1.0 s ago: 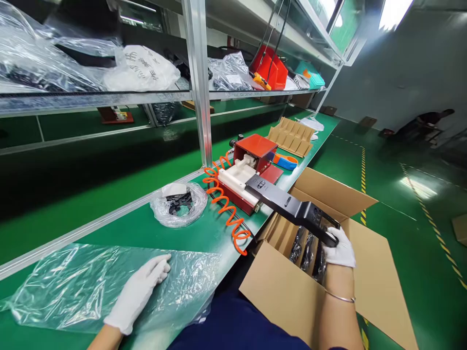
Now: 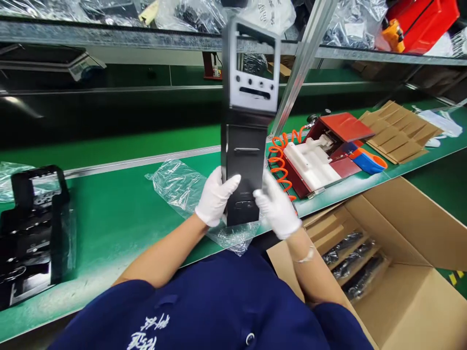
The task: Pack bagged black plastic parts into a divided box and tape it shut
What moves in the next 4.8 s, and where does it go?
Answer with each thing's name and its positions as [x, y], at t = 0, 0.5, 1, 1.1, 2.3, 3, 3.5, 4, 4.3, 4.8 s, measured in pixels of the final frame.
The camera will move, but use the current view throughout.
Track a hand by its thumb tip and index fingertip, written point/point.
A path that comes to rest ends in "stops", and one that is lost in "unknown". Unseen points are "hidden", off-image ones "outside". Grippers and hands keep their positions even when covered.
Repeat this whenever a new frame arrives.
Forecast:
black plastic housing: [247, 131] [228, 129] [245, 122] [251, 117] [225, 138] [227, 164] [236, 181] [234, 186] stops
left hand: [240, 177]/[235, 175] [233, 169]/[229, 172] [251, 180]/[236, 154] [258, 184]/[235, 152] [206, 140]/[227, 145] [210, 155]/[238, 159] [222, 168]/[245, 173] [221, 171]/[247, 178] [219, 173]/[247, 178] [215, 176]/[241, 178]
right hand: [245, 194]/[258, 168] [242, 188]/[252, 168] [258, 181]/[267, 162] [258, 180]/[271, 161] [246, 197]/[246, 170] [248, 197]/[249, 181] [233, 179]/[235, 179] [235, 182]/[236, 186] [241, 174]/[247, 187] [235, 179]/[240, 187]

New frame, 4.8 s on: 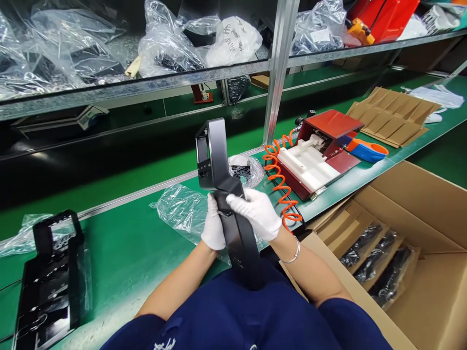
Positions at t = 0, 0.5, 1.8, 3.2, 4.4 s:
black plastic housing: [229, 201] [227, 200] [211, 180] [283, 211] [242, 230]
left hand: [212, 195]/[237, 193] [211, 193]/[237, 191] [190, 171]/[210, 174] [192, 202]/[209, 204] [222, 208]/[227, 195]
right hand: [226, 198]/[234, 204] [228, 195]/[234, 203] [279, 196]/[266, 208] unknown

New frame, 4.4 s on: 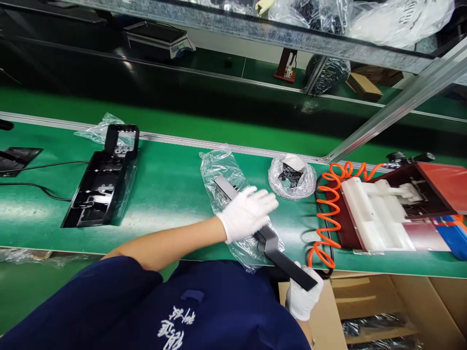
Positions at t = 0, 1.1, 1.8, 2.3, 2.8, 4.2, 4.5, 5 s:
black plastic housing: [266, 236] [288, 236] [286, 242] [281, 241] [404, 326] [320, 275] [309, 266] [265, 236]
clear plastic bag: [230, 199] [230, 199] [230, 199] [230, 199] [224, 183] [221, 179] [222, 179] [228, 198]
left hand: [261, 205]/[270, 194] [238, 182]/[239, 183] [242, 181]/[240, 181] [239, 175]/[240, 171] [236, 169]/[231, 159] [259, 210]/[255, 215] [258, 217]/[252, 221] [274, 241]/[268, 244]
right hand: [294, 266]/[304, 272] [389, 291]/[358, 273] [398, 302]/[370, 306] [395, 313]/[393, 280] outside [397, 347]/[409, 314] [375, 322]/[379, 297] [318, 274]/[322, 258]

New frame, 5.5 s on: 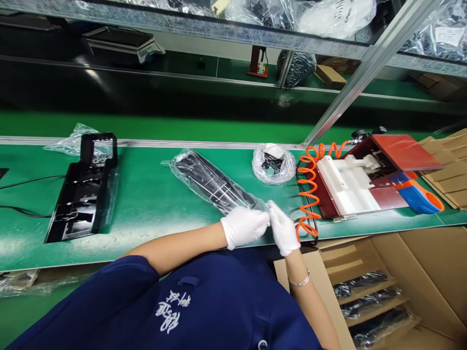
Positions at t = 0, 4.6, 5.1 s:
black plastic housing: [219, 190] [353, 256] [353, 256]
clear plastic bag: [217, 189] [353, 256] [353, 256]
black plastic housing: [84, 190] [229, 217] [263, 202]
left hand: [264, 226]/[261, 226] [213, 203]/[225, 200] unknown
right hand: [273, 209]/[269, 202] [296, 190]/[287, 188] [340, 199]/[322, 198]

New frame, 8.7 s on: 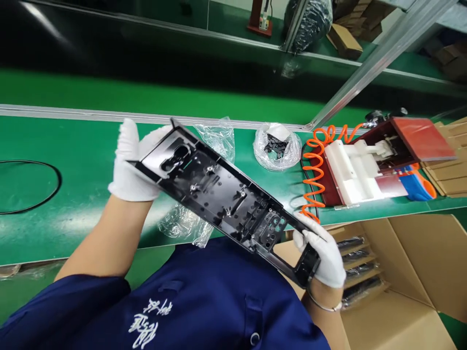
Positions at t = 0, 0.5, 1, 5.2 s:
black plastic housing: [226, 202] [235, 192] [236, 195] [264, 196]
left hand: [131, 117]/[178, 128] [156, 113]/[183, 112] [169, 113]/[178, 115] [177, 160]/[187, 172]

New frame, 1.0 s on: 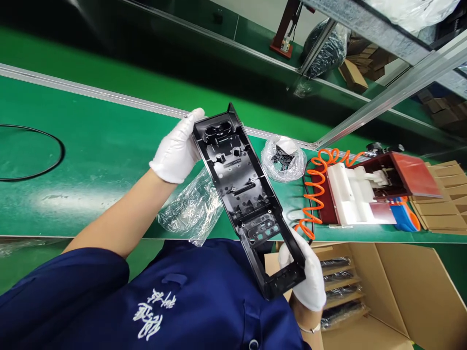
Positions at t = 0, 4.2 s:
black plastic housing: [247, 199] [272, 205]
left hand: [198, 113]/[205, 115] [200, 157]/[203, 170]
right hand: [305, 253]/[285, 230] [360, 244]/[340, 235]

